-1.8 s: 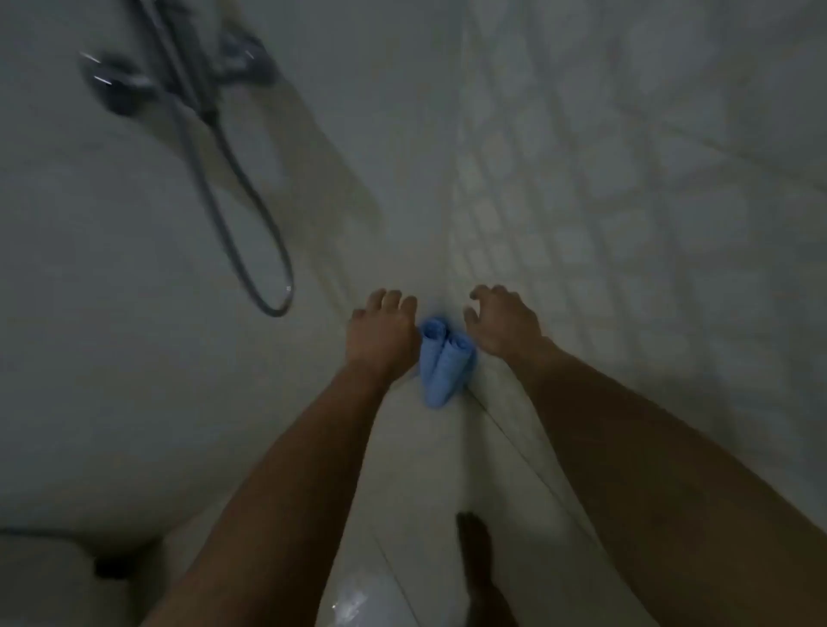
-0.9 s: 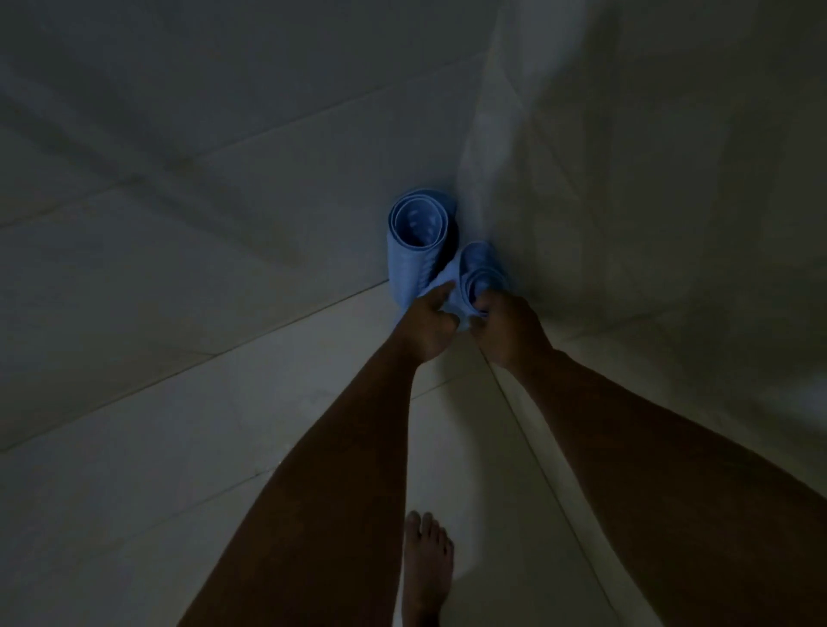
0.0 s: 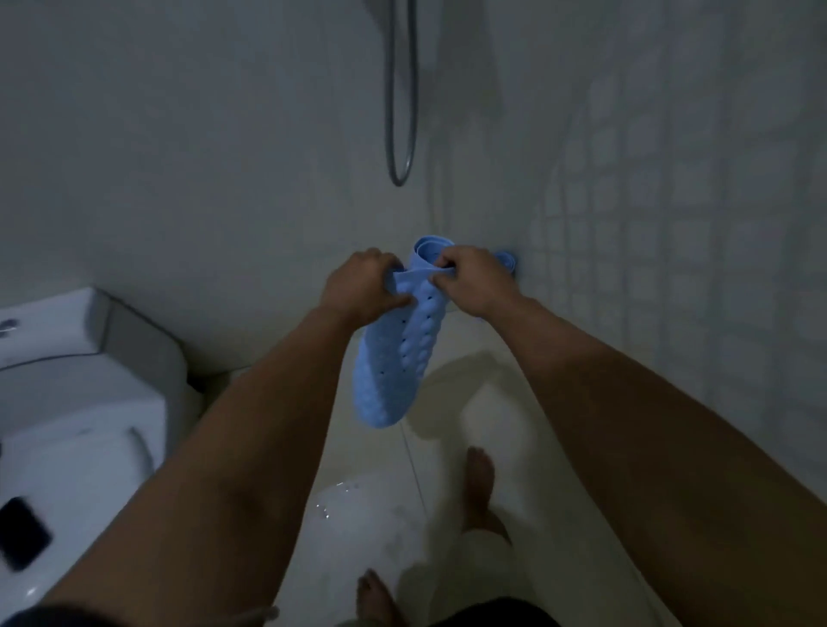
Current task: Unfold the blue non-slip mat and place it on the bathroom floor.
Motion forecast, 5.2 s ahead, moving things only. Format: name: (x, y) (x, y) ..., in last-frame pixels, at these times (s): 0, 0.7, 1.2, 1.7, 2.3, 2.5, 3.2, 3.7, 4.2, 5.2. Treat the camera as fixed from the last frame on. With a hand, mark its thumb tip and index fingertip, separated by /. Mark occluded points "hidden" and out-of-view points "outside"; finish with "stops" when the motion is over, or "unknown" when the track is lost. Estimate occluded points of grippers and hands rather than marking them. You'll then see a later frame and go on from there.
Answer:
blue non-slip bath mat: (401, 334) (311, 407) (333, 424) (369, 391) (366, 444) (369, 433) (363, 426) stops
left hand: (414, 301)/(398, 269) (326, 325)/(321, 309) (298, 302)/(253, 310) (289, 356)/(246, 362) (265, 419)/(271, 419) (288, 385)/(290, 384) (336, 419)/(316, 402) (338, 416)/(317, 401) (320, 412)/(306, 399) (298, 408)/(295, 401)
right hand: (434, 277)/(445, 284) (374, 339)/(375, 306) (430, 356)/(425, 316) (465, 353)/(476, 360) (440, 409)/(448, 414) (411, 382)/(421, 375) (373, 411)/(393, 391) (366, 405)/(391, 383) (371, 396)/(384, 381) (311, 405)/(314, 390)

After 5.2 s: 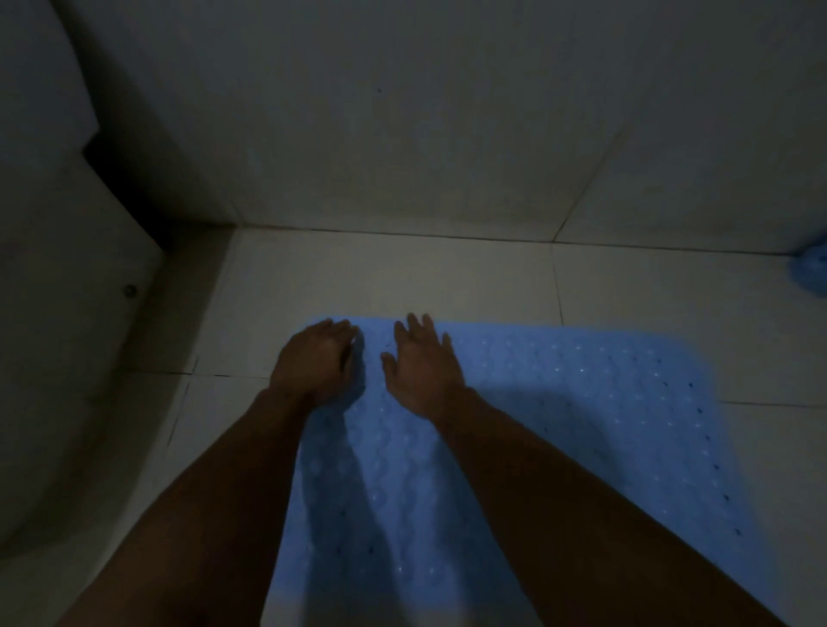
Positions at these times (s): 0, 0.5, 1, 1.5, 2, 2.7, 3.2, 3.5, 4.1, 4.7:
left hand: (352, 346)/(349, 330) (341, 360)/(333, 335) (390, 356)/(381, 325) (502, 382)/(470, 336) (479, 354)/(467, 332) (477, 348)/(457, 324) (617, 384)/(583, 343) (621, 399)/(586, 346) (589, 351)/(574, 321) (585, 352)/(568, 332)
right hand: (386, 350)/(401, 318) (367, 379)/(397, 337) (448, 327)/(453, 316) (530, 344)/(532, 329) (509, 349)/(513, 326) (480, 388)/(506, 337) (623, 351)/(619, 332) (642, 357)/(637, 346) (593, 383)/(608, 346) (590, 386)/(614, 342)

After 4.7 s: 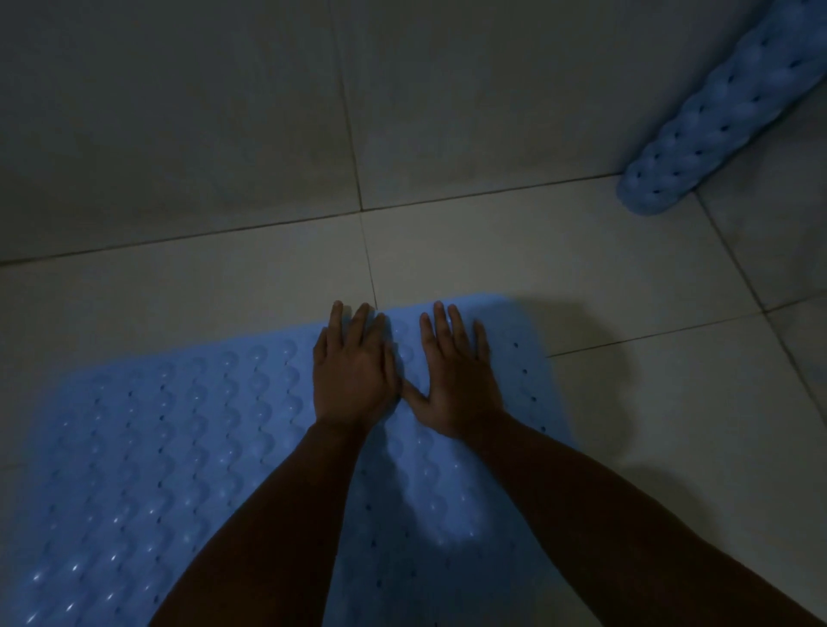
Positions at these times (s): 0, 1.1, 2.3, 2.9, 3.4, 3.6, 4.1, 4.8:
left hand: (386, 343)/(375, 320) (423, 359)/(409, 330) (393, 379)/(394, 364) (343, 390)/(334, 355) (420, 409)/(383, 354) (421, 408)/(385, 354) (353, 369)/(346, 347) (244, 415)/(238, 378)
right hand: (402, 377)/(429, 319) (456, 398)/(489, 328) (457, 355)/(458, 346) (375, 415)/(406, 354) (413, 326)/(414, 314) (420, 335)/(420, 323) (389, 325)/(393, 332) (272, 443)/(312, 367)

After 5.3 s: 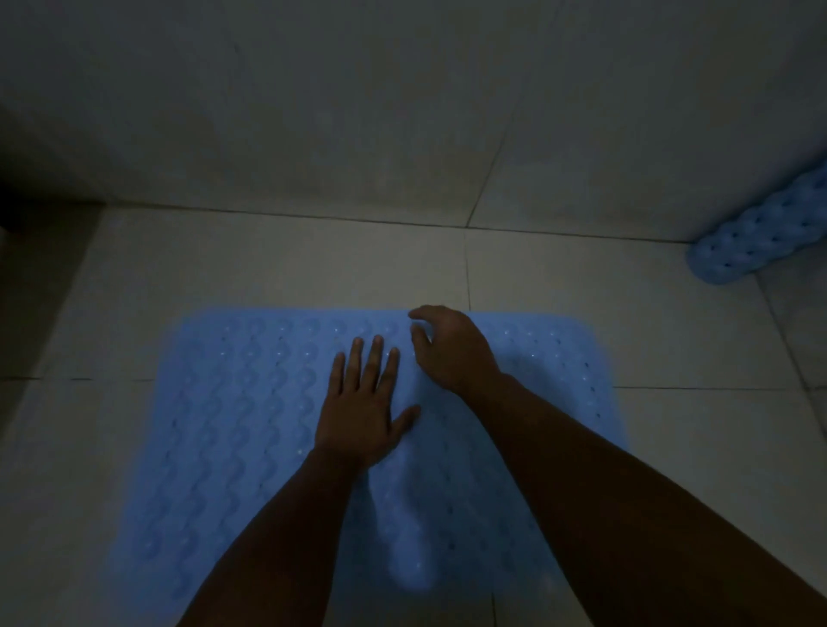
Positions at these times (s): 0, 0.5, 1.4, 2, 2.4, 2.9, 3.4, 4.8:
left hand: (412, 402)/(389, 351) (415, 406)/(391, 350) (271, 392)/(266, 360) (328, 390)/(305, 345) (338, 401)/(304, 346) (199, 383)/(203, 360) (143, 383)/(141, 358) (249, 426)/(223, 377)
right hand: (416, 326)/(413, 315) (439, 339)/(433, 329) (292, 410)/(336, 352) (332, 332)/(344, 295) (348, 343)/(359, 314) (229, 384)/(241, 340) (193, 419)/(242, 350) (278, 342)/(276, 343)

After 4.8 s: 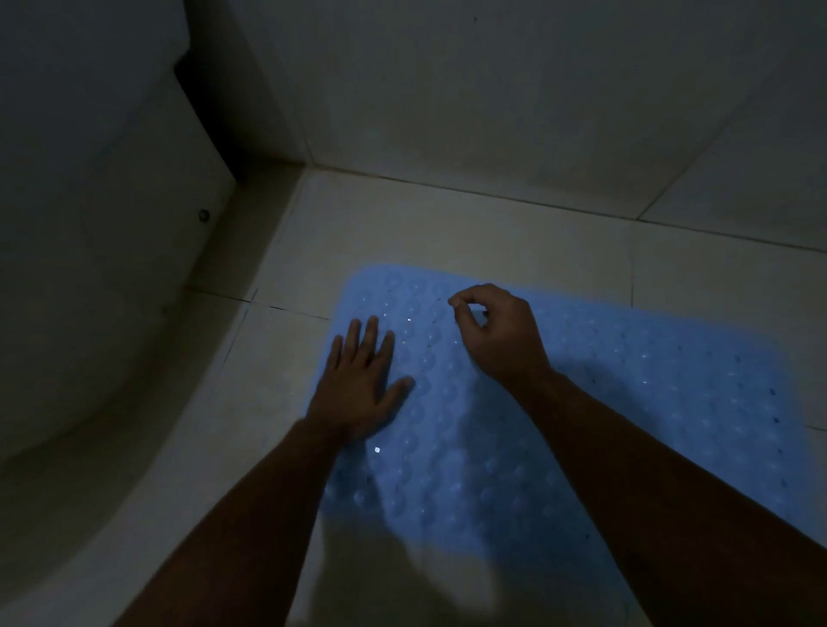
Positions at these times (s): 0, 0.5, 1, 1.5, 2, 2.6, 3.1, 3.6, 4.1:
left hand: (410, 375)/(389, 327) (414, 382)/(387, 330) (365, 351)/(366, 328) (355, 343)/(351, 321) (535, 411)/(517, 357) (540, 391)/(516, 354) (505, 375)/(498, 348) (525, 376)/(513, 352) (671, 460)/(644, 391)
right hand: (459, 301)/(453, 303) (456, 332)/(454, 334) (383, 384)/(420, 341) (374, 375)/(415, 335) (554, 346)/(548, 329) (581, 375)/(579, 356) (516, 406)/(551, 365) (573, 360)/(576, 348) (718, 399)/(704, 392)

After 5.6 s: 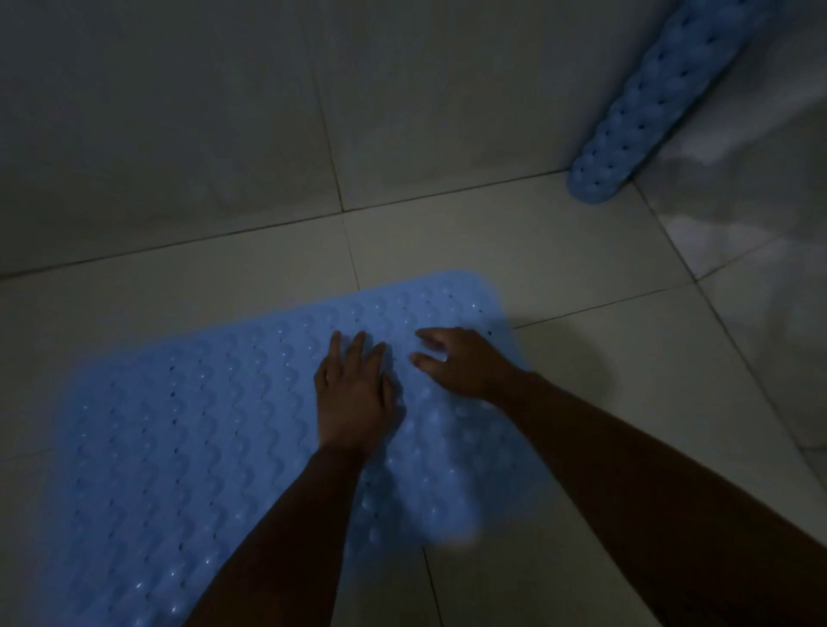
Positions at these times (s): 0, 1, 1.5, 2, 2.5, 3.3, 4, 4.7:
left hand: (387, 371)/(379, 345) (467, 350)/(459, 351) (445, 368)/(442, 345) (433, 390)/(430, 365) (443, 407)/(439, 372) (497, 439)/(468, 387) (392, 435)/(389, 398) (380, 449)/(377, 407)
right hand: (410, 355)/(418, 327) (486, 379)/(486, 349) (462, 398)/(483, 351) (458, 427)/(478, 376) (458, 441)/(477, 382) (493, 362)/(483, 349) (409, 455)/(420, 403) (402, 398)/(415, 388)

